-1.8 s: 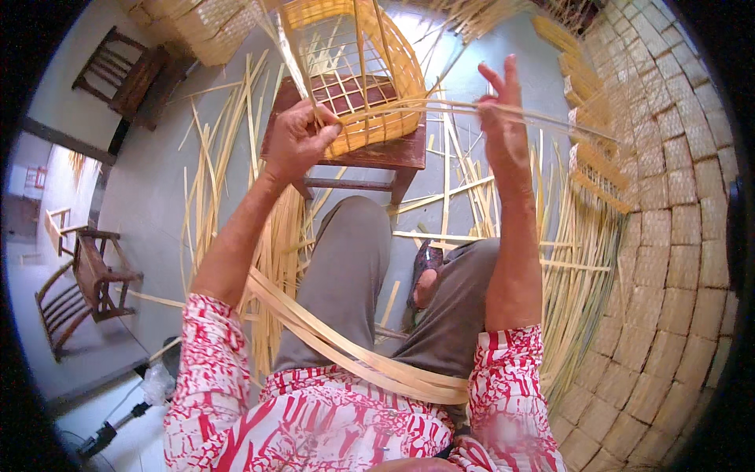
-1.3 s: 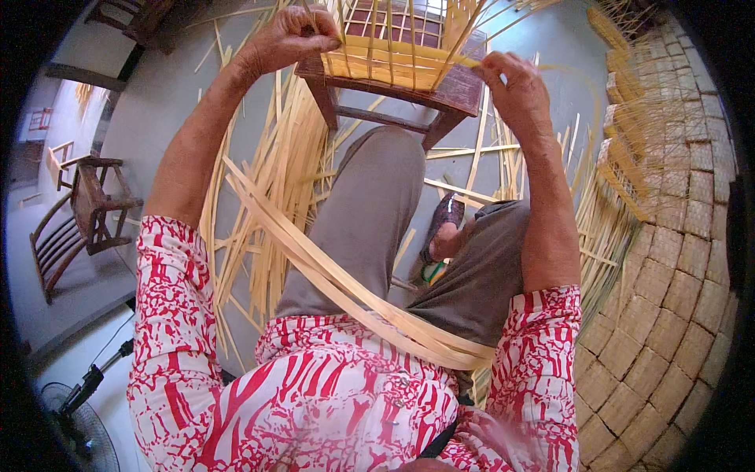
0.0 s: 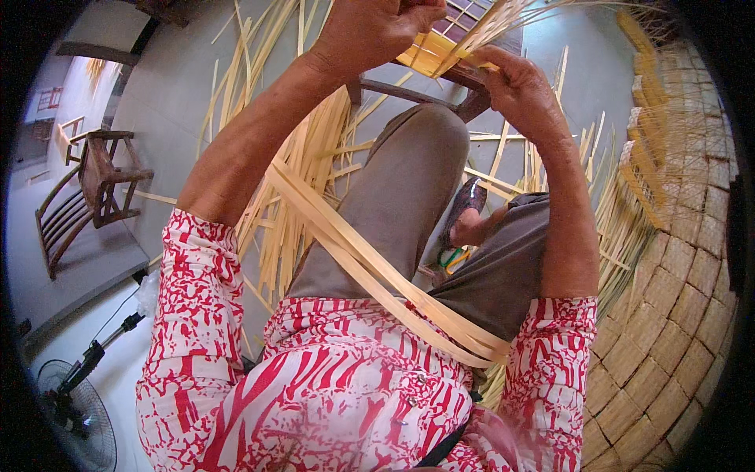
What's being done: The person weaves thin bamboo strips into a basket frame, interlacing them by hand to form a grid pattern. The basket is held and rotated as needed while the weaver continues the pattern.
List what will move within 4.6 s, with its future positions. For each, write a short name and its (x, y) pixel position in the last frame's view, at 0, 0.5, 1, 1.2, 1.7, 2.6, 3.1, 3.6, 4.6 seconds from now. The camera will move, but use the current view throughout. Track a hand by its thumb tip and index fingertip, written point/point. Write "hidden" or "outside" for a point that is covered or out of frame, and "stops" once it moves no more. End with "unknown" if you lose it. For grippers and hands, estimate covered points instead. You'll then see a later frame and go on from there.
yellow woven bamboo basket: (454, 29) (443, 27) (456, 27) (465, 27) (428, 23) (439, 29) (445, 66) (438, 80) outside
yellow bamboo weaving strip: (470, 59) (481, 61) (481, 64) (484, 69) (485, 65) (564, 107) (447, 69) (480, 58) (533, 46)
left hand: (438, 10)/(435, 5) (400, 0)/outside (432, 18)/(428, 15) (433, 16)/(431, 12) outside (443, 66)/(447, 57) (410, 74)/(419, 64) (399, 59)/(417, 39) (434, 33)/(427, 29)
right hand: (486, 73)/(475, 59) (487, 71)/(483, 71) (480, 69)/(480, 69) (490, 73)/(486, 70) (493, 72)/(492, 72) (473, 72)/(474, 64) (454, 70)/(482, 70) (446, 65)/(467, 61) (546, 54)/(541, 42)

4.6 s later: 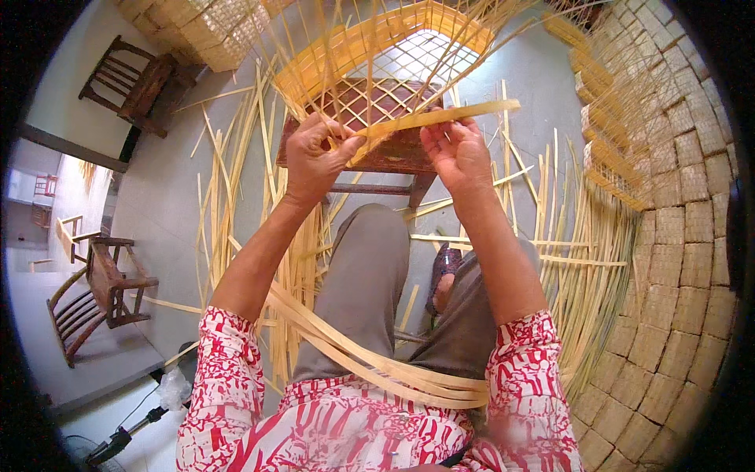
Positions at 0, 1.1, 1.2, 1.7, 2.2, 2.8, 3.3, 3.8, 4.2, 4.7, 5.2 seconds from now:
yellow woven bamboo basket: (377, 73) (386, 67) (386, 66) (393, 63) (390, 87) (362, 97) (366, 95) (368, 89) (368, 78) (382, 85) (356, 104)
yellow bamboo weaving strip: (436, 116) (465, 186) (464, 182) (465, 99) (434, 112) (436, 122) (489, 136) (475, 142) (469, 177) (439, 142) (451, 147)
left hand: (356, 139)/(351, 137) (367, 120)/(362, 117) (367, 119)/(362, 115) (366, 118)/(362, 116) (316, 136)/(312, 135) (291, 147)/(282, 122) (356, 181)/(358, 166) (382, 136)/(380, 131) (381, 128)/(378, 120) (389, 120)/(394, 108) (330, 153)/(336, 132)
right hand: (451, 116)/(446, 107) (431, 98)/(432, 81) (444, 90)/(446, 88) (460, 97)/(451, 102) (451, 123)/(448, 115) (452, 118)/(449, 118) (438, 122)/(437, 121) (428, 143)/(424, 115) (405, 112)/(396, 97) (407, 127)/(398, 116) (450, 137)/(446, 138)

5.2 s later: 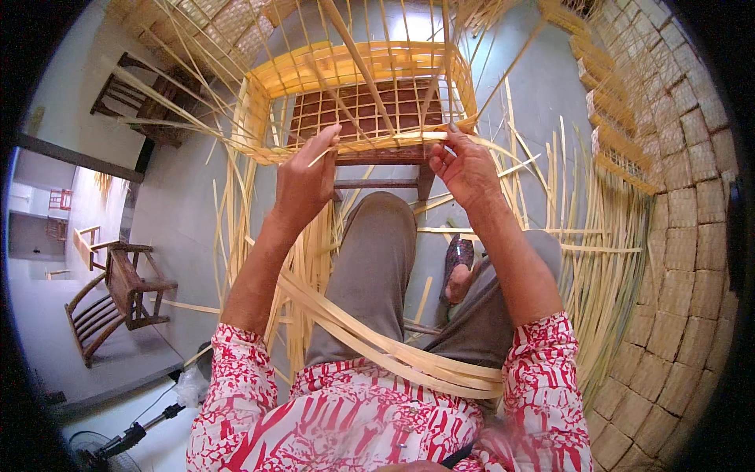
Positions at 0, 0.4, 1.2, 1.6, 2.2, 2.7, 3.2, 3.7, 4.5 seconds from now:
yellow woven bamboo basket: (354, 100) (347, 103) (339, 93) (344, 92) (340, 95) (343, 88) (342, 91) (361, 126) (381, 134)
yellow bamboo weaving strip: (454, 137) (499, 143) (487, 202) (496, 214) (464, 92) (445, 90) (434, 131) (413, 134) (395, 143)
left hand: (332, 151)/(335, 130) (398, 146)/(402, 132) (406, 127)/(402, 118) (403, 126)/(400, 120) (403, 102)/(398, 102) (389, 109)/(397, 96) (329, 115)/(336, 93) (367, 157)/(371, 133) (382, 129)/(377, 129)
right hand: (453, 126)/(449, 127) (458, 147)/(466, 123) (411, 129)/(405, 96) (471, 101)/(459, 86) (519, 114)/(497, 106) (474, 93)/(477, 65) (445, 129)/(452, 99) (432, 137)/(419, 128) (409, 140)/(405, 131)

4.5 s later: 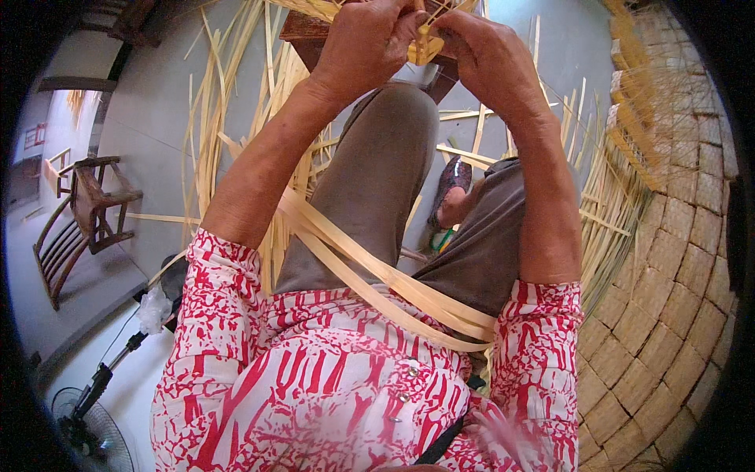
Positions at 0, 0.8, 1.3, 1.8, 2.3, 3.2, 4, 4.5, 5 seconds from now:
yellow woven bamboo basket: (415, 21) (414, 50) (406, 74) (416, 96) outside outside outside outside outside
yellow bamboo weaving strip: (429, 35) (420, 44) (549, 96) (539, 62) (528, 33) (499, 133) (467, 26) (520, 3) (530, 45)
left hand: (421, 14)/(414, 13) (411, 35)/(412, 25) (404, 83)/(407, 73) (398, 97)/(409, 76) (371, 39)/(371, 32) (403, 33)/(403, 21) (401, 23)/(396, 17) (404, 30)/(395, 26) (347, 33)/(340, 32)
right hand: (446, 38)/(442, 27) (435, 41)/(446, 42) (422, 75)/(443, 77) (416, 90)/(436, 91) (440, 32)/(440, 19) (416, 10)/(411, 10) (514, 19)/(496, 12) (477, 6)/(473, 13) (499, 28)/(491, 30)

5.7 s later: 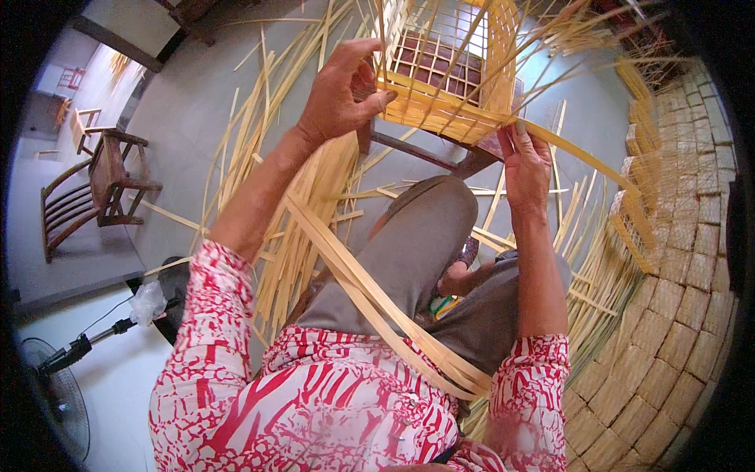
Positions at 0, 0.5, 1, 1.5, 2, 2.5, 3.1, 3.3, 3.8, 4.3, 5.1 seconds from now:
yellow woven bamboo basket: (448, 65) (462, 79) (459, 68) (471, 46) (472, 35) (461, 42) (460, 58) (455, 56) (443, 69) (434, 79) (405, 94)
yellow bamboo weaving strip: (537, 130) (542, 137) (556, 143) (567, 162) (533, 216) (557, 107) (559, 178) (557, 166) (561, 153) (548, 150) (528, 116)
left hand: (387, 89)/(382, 49) (400, 59)/(384, 32) (467, 114)/(479, 92) (480, 103)/(478, 99) (489, 111)/(490, 103) (488, 88)/(490, 84) (443, 87)/(453, 67) (451, 102)/(463, 71) (453, 103)/(455, 95) (421, 136)/(422, 132) (406, 156)/(420, 135)
right hand: (522, 128)/(517, 118) (527, 133)/(523, 122) (516, 125)/(511, 117) (540, 124)/(530, 112) (503, 94)/(503, 89) (546, 119)/(533, 110) (487, 114)/(486, 109) (480, 113)/(480, 109) (470, 111)/(471, 107) (437, 135)/(462, 132) (424, 145)/(446, 137)

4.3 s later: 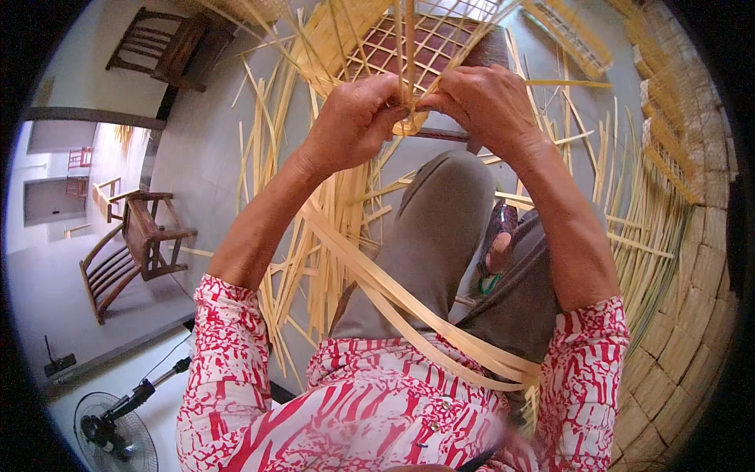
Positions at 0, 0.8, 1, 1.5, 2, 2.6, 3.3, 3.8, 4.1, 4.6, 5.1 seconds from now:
yellow woven bamboo basket: (395, 47) (366, 73) (375, 50) (391, 7) outside outside outside (375, 4) (385, 12) (387, 14) (394, 17)
yellow bamboo weaving strip: (549, 83) (507, 48) (527, 52) (456, 47) (512, 98) (522, 142) outside (425, 21) (420, 28) (423, 28) (411, 52)
left hand: (403, 111)/(402, 106) (391, 136)/(397, 109) (383, 118)/(385, 101) (373, 88)/(369, 80) (378, 83)/(366, 74) (377, 83)/(366, 72) (371, 77)/(367, 72) (361, 71)/(356, 70) (324, 70)/(324, 71) (322, 71)/(318, 75) (341, 68)/(328, 57)
right hand: (422, 104)/(450, 94) (406, 119)/(431, 103) (405, 101)/(429, 89) (442, 67)/(432, 67) (416, 13)/(394, 25) (426, 24)/(425, 2) (471, 11)/(454, 26) (440, 53)/(438, 13) (474, 19)/(466, 23) (464, 15)/(464, 18) (443, 33)/(455, 40)

